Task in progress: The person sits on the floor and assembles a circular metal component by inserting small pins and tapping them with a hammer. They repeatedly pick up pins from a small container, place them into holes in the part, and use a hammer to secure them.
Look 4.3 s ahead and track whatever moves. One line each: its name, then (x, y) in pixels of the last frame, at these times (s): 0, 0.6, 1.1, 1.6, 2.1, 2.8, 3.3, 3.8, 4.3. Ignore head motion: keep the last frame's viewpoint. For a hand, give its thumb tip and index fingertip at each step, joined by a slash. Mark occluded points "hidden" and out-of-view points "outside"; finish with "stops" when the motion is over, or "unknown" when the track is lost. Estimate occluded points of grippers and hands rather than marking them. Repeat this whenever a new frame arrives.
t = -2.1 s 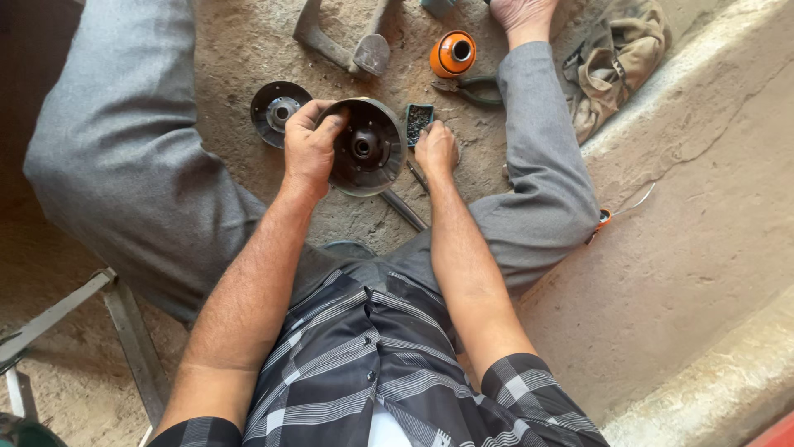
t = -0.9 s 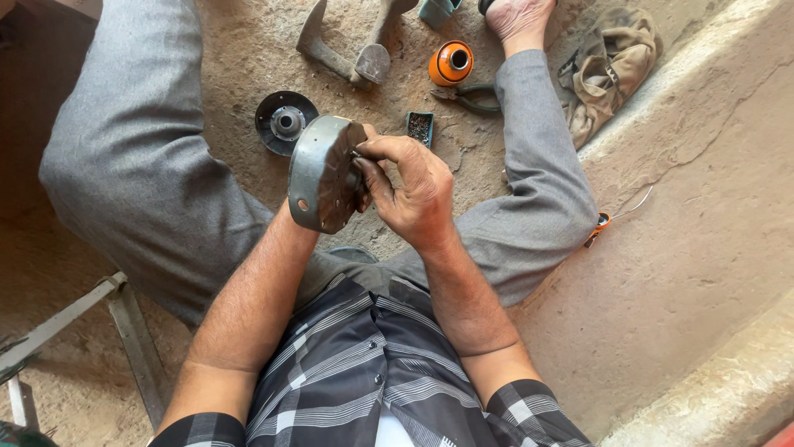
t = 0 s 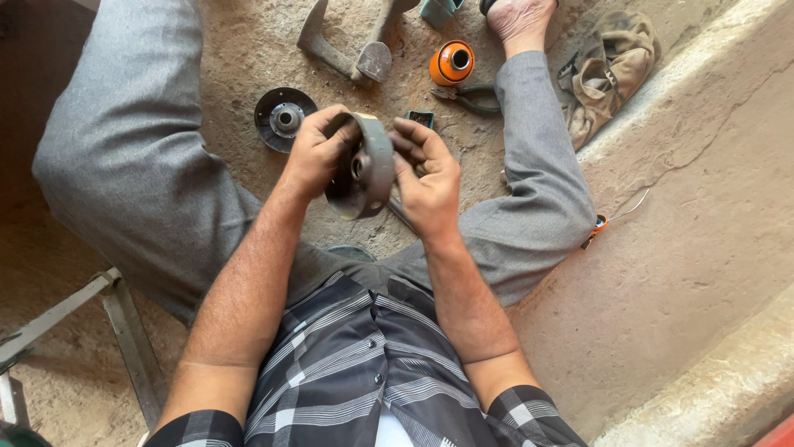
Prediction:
grey metal motor cover with label: (360, 165) (357, 123) (348, 97) stops
ball-peen hammer: (399, 214) (399, 214) (399, 214) (369, 196) (370, 170) (391, 117) (391, 113) (414, 120) (398, 109)
left hand: (360, 118)/(360, 129) (357, 125)/(343, 109) (345, 100)/(326, 88) (344, 97)/(318, 82) (340, 90)/(312, 73) (339, 93)/(309, 75) (345, 89)/(312, 72) stops
right hand: (391, 154)/(399, 123) (382, 111)/(384, 98) (365, 87)/(370, 58) (371, 208)/(380, 192) (384, 184)/(387, 173) (405, 148)/(421, 146) (408, 150)/(414, 125) (415, 146)/(421, 116) (398, 137)/(410, 135)

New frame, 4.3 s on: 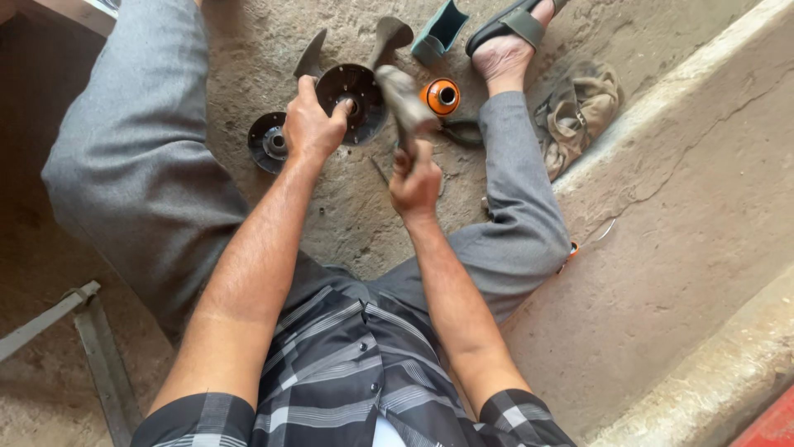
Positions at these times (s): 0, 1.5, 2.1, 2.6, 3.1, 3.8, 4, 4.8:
grey metal motor cover with label: (349, 104) (328, 82) (344, 52) (381, 155) (361, 234) (345, 200) (346, 204) (354, 263)
ball-peen hammer: (407, 119) (368, 186) (364, 204) (381, 204) stops
motor rotor with shaft: hidden hidden hidden hidden hidden (514, 207) (503, 200) (544, 292)
left hand: (349, 102)/(316, 84) (277, 65)/(297, 65) (338, 91)/(337, 46) (362, 181)/(351, 133) (338, 194)/(378, 204) (301, 160)/(371, 174) (304, 168)/(369, 178) (312, 232)/(370, 239)
right hand: (398, 148)/(407, 147) (360, 218)/(374, 217) (362, 205)/(376, 184) (414, 171)/(410, 149) (392, 214)/(367, 186) (563, 230)/(567, 226) (500, 211)/(516, 202) (517, 275)/(521, 285)

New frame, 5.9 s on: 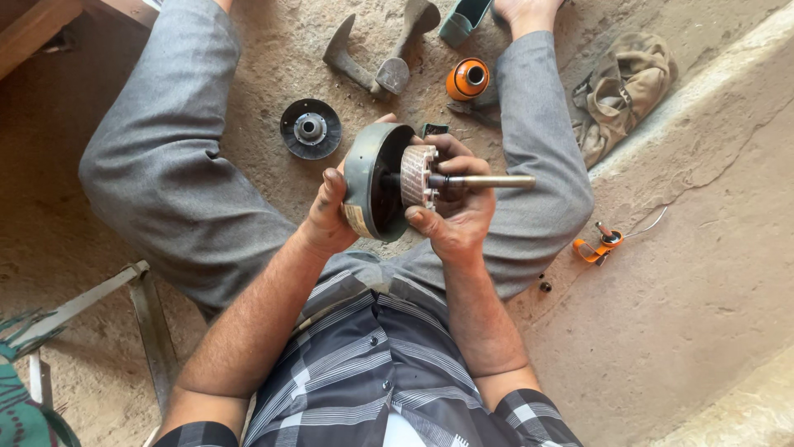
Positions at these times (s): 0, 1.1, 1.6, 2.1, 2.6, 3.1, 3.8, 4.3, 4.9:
grey metal motor cover with label: (376, 181) (372, 189) (413, 183) (401, 166) (399, 176) (416, 168) (406, 174) (416, 175) (415, 181)
motor rotor with shaft: (419, 178) (402, 181) (447, 171) (428, 169) (427, 172) (448, 168) (435, 171) (451, 175) (445, 178)
left hand: (320, 175)/(389, 127) (367, 229)/(356, 122) (368, 209)/(415, 167) (397, 258)/(373, 109) (406, 249)/(390, 109) (399, 263)/(371, 106) (418, 251)/(394, 110) (371, 202)/(355, 104) (417, 259)/(397, 121)
right hand: (411, 217)/(444, 164) (405, 226)/(416, 174) (442, 203)/(432, 162) (434, 203)/(435, 153) (435, 211)/(434, 160) (448, 209)/(448, 156) (442, 211)/(441, 161) (451, 216)/(453, 162) (448, 220)/(448, 163)

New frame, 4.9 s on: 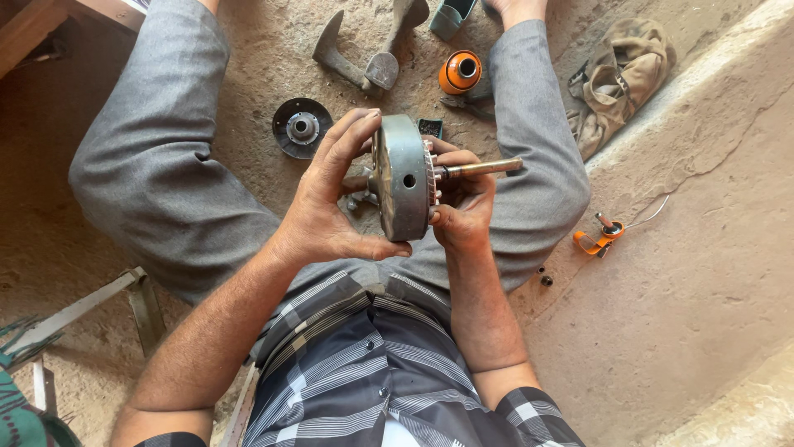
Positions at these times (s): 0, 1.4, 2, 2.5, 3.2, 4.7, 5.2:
grey metal motor cover with label: (401, 178) (403, 179) (395, 169) (325, 157) (337, 158) (270, 66) (263, 63)
motor rotor with shaft: (431, 174) (433, 174) (426, 167) (455, 148) (575, 131) (507, 179) (500, 175)
left hand: (405, 256)/(379, 117) (341, 184)/(383, 147) (373, 242)/(339, 93) (260, 142)/(327, 117) (273, 143)/(340, 121) (245, 71)/(253, 70) (268, 104)/(232, 98)
right hand: (436, 217)/(436, 159) (443, 221)/(440, 158) (433, 206)/(434, 152) (469, 173)/(479, 139) (585, 138)/(596, 114) (520, 174)/(527, 177) (558, 188)/(560, 192)

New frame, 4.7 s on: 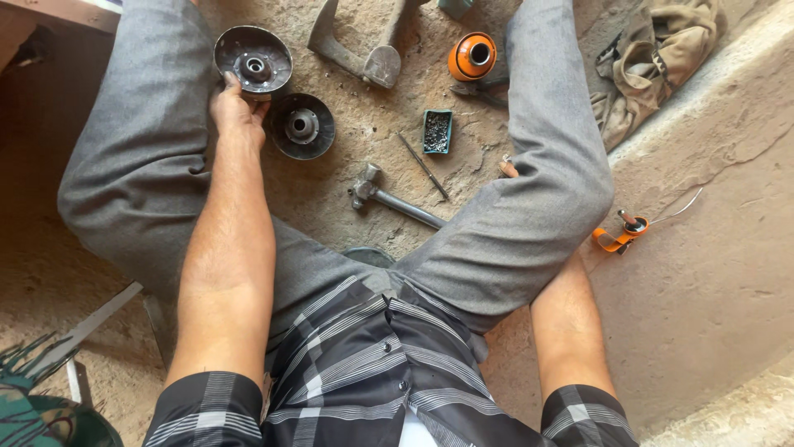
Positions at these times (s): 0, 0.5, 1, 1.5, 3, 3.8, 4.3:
grey metal motor cover with raised hub: (300, 125) (300, 125) (294, 127) (311, 109) (333, 94) (371, 81) (374, 96)
motor rotor with shaft: (507, 164) (500, 161) (492, 140) stops
left hand: (227, 69)/(236, 67) (255, 102)/(217, 98) (280, 131)/(274, 114) (319, 133)/(315, 108) (353, 160)/(327, 121) (344, 158)/(325, 129) (351, 158)/(332, 131)
right hand: (521, 160)/(528, 163) (561, 174)/(563, 178) (600, 136)/(604, 136) (397, 138)/(395, 122) (366, 168)/(385, 128) (422, 140)/(425, 111) (427, 132)/(423, 120)

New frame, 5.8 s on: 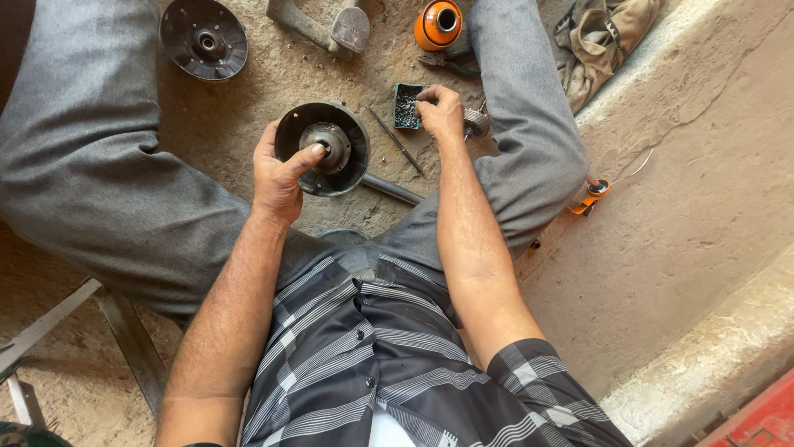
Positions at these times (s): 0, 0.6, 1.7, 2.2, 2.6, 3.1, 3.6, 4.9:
grey metal motor cover with raised hub: (321, 149) (328, 162) (292, 210) (299, 204) (329, 152) (344, 159) stops
small metal pin: (416, 102) (412, 103) (326, 227) hidden hidden hidden hidden hidden
left hand: (320, 151)/(302, 117) (312, 165)/(323, 122) (269, 211)/(315, 148) (275, 203)/(313, 147) (321, 167)/(294, 130) (341, 170)/(317, 138) (334, 165)/(319, 137) (342, 171)/(321, 140)
right hand: (420, 104)/(419, 98) (421, 102)/(419, 92) (333, 245)/(337, 220) (342, 233)/(339, 211) (364, 195)/(364, 144) (371, 164)/(370, 137) (373, 161)/(371, 136) (377, 167)/(375, 140)

